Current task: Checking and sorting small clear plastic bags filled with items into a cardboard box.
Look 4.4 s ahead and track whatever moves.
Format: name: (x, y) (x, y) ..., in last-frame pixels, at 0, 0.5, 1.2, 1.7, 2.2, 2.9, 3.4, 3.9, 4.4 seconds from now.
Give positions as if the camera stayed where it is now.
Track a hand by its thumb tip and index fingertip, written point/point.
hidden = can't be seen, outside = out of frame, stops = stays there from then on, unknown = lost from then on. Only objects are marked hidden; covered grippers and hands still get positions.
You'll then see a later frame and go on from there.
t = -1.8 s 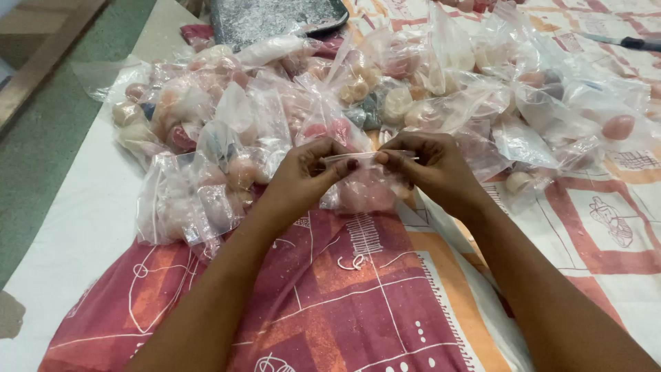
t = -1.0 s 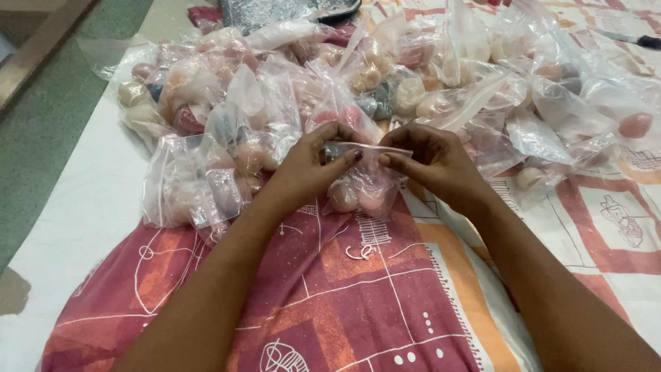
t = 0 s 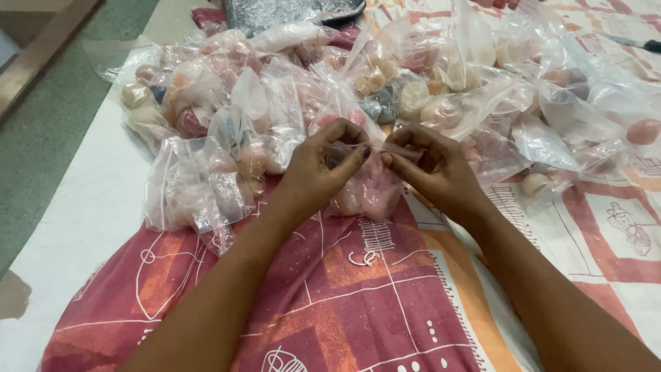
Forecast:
clear zip bag of pale pink pieces: (369, 186) (358, 163) (352, 149) (355, 151) stops
left hand: (366, 155)/(365, 145) (353, 124)/(351, 117) (327, 116)/(334, 112) (346, 113)/(340, 112) (346, 117)/(338, 113) (353, 124)/(349, 116) (351, 125)/(346, 115) (339, 115)/(332, 114) (338, 114)/(333, 114)
right hand: (389, 160)/(387, 151) (376, 137)/(378, 135) (378, 113)/(375, 111) (374, 109)/(369, 110) (358, 123)/(356, 118) (360, 123)/(359, 118) (369, 124)/(375, 121) (378, 112)/(376, 110) (386, 115)/(391, 112)

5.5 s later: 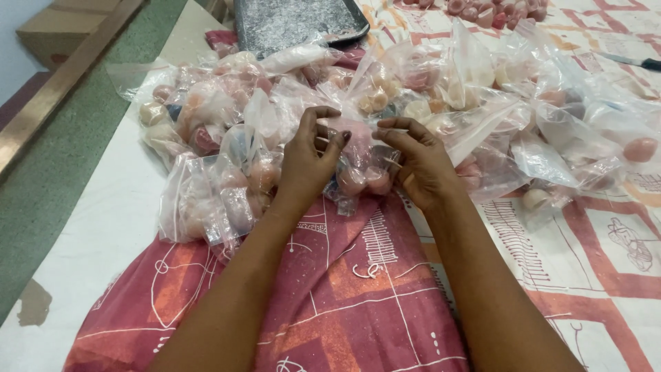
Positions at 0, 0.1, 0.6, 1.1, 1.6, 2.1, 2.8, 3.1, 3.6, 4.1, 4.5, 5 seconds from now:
clear zip bag of pale pink pieces: (362, 163) (364, 164) (363, 166) (367, 167) (367, 170) (357, 164) (359, 165) (353, 168) (348, 163) (352, 161) (351, 158) (343, 151)
left hand: (345, 132)/(337, 118) (347, 137)/(339, 121) (337, 139)/(346, 135) (355, 142)/(333, 143) (355, 153)/(351, 146) (340, 141)/(344, 125) (333, 145)/(352, 143) (331, 141)/(344, 144) (327, 136)/(339, 139) (331, 127)/(344, 136) (339, 134)/(341, 121) (330, 134)/(335, 122)
right hand: (386, 134)/(385, 124) (388, 134)/(385, 124) (396, 144)/(391, 135) (386, 132)/(387, 135) (386, 148)/(383, 131) (377, 145)/(380, 133) (382, 145)/(377, 142) (380, 140)/(369, 149) (366, 149)/(361, 143) (368, 142)/(368, 130) (368, 142)/(364, 130) (354, 165)/(351, 131)

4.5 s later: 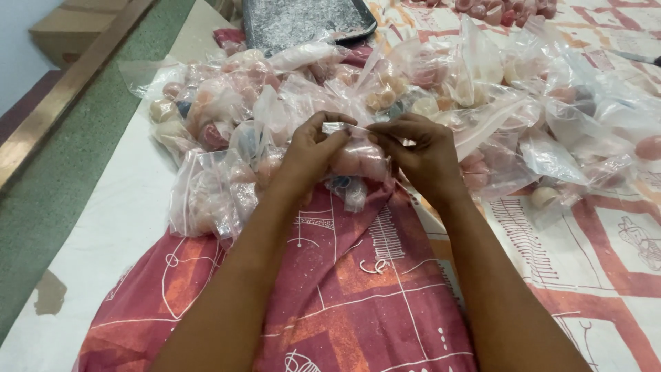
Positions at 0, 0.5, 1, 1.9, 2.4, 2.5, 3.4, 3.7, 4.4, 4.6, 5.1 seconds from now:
clear zip bag of pale pink pieces: (359, 156) (351, 150) (349, 145) (367, 142) (381, 151) (384, 153) (358, 142) (356, 162) (355, 154) (351, 148) (72, 351)
left hand: (348, 132)/(349, 120) (338, 132)/(343, 120) (323, 117)/(342, 123) (373, 152)/(349, 127) (408, 175)/(379, 118) (415, 182)/(381, 114) (346, 116)/(348, 156) (341, 113)/(369, 143) (359, 119)/(372, 134) (357, 115)/(367, 126) (120, 258)/(182, 285)
right hand: (376, 141)/(373, 129) (363, 164)/(360, 129) (373, 149)/(369, 125) (390, 130)/(385, 125) (390, 121)/(388, 124) (387, 120)/(389, 125) (406, 103)/(393, 131) (375, 116)/(367, 128) (411, 102)/(372, 116) (418, 105)/(365, 123) (207, 223)/(199, 255)

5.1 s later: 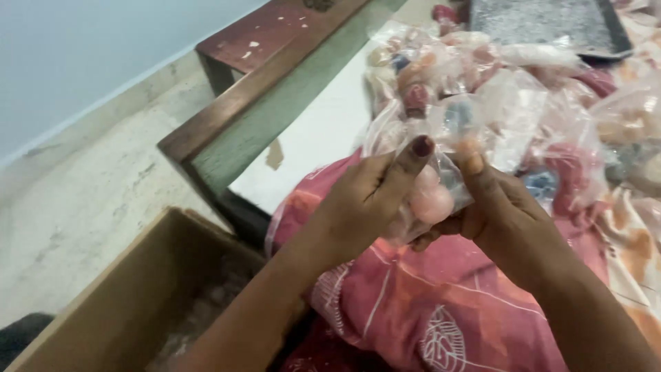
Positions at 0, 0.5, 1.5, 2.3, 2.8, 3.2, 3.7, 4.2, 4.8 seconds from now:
clear zip bag of pale pink pieces: (426, 194) (106, 294) (186, 316) outside hidden hidden hidden hidden hidden
clear zip bag of red and cream pieces: (566, 165) (566, 165) (566, 165) (566, 165) (566, 165) (566, 165) (565, 165) (588, 183) (567, 211)
left hand: (419, 151)/(415, 199) (117, 252)/(191, 248) (173, 315)/(193, 308) (189, 321)/(172, 319) (177, 254)/(162, 239) (563, 236)/(579, 218) (563, 197)/(579, 139) (563, 188)/(589, 107) (562, 175)/(612, 126)
right hand: (475, 160)/(417, 185) (181, 242)/(188, 244) (190, 308)/(194, 299) (204, 295)/(197, 301) (318, 200)/(313, 193) (535, 227)/(543, 203) (556, 219)/(589, 178) (579, 210)/outside (610, 202)/(601, 180)

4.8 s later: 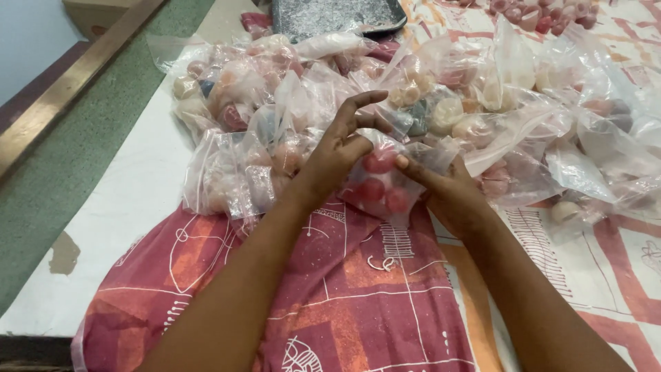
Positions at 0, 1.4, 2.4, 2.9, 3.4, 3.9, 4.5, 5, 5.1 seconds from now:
clear zip bag of red and cream pieces: (386, 178) (401, 183) (401, 183) (391, 187) (404, 191) (389, 197) (382, 190) stops
left hand: (365, 150)/(383, 95) (404, 147)/(403, 134) (376, 179)/(386, 150) (372, 177)/(386, 151) (385, 176)/(388, 146) (383, 166)/(379, 149) (367, 145)/(368, 132) (388, 158)/(392, 138) (393, 158)/(396, 142)
right hand: (405, 161)/(401, 140) (482, 113)/(465, 128) (455, 134)/(455, 126) (408, 176)/(397, 138) (396, 191)/(392, 145) (412, 163)/(402, 141) (424, 156)/(415, 138) (423, 159)/(429, 157) (425, 158)/(431, 156)

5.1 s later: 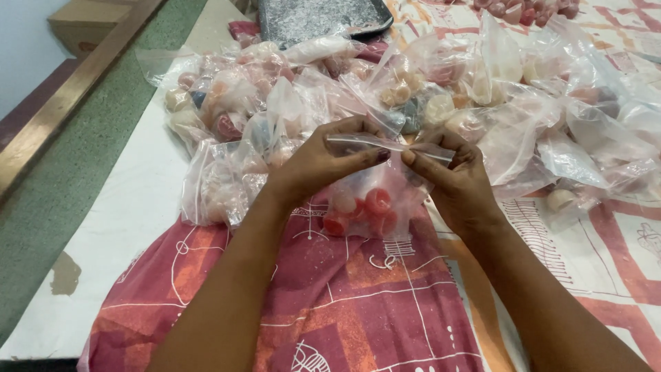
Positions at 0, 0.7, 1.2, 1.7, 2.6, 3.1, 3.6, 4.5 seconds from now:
left hand: (380, 159)/(383, 142) (381, 157)/(382, 141) (375, 152)/(374, 143) (372, 151)/(373, 133) (384, 161)/(387, 146) (379, 154)/(385, 136) (382, 156)/(386, 136) (386, 164)/(388, 140)

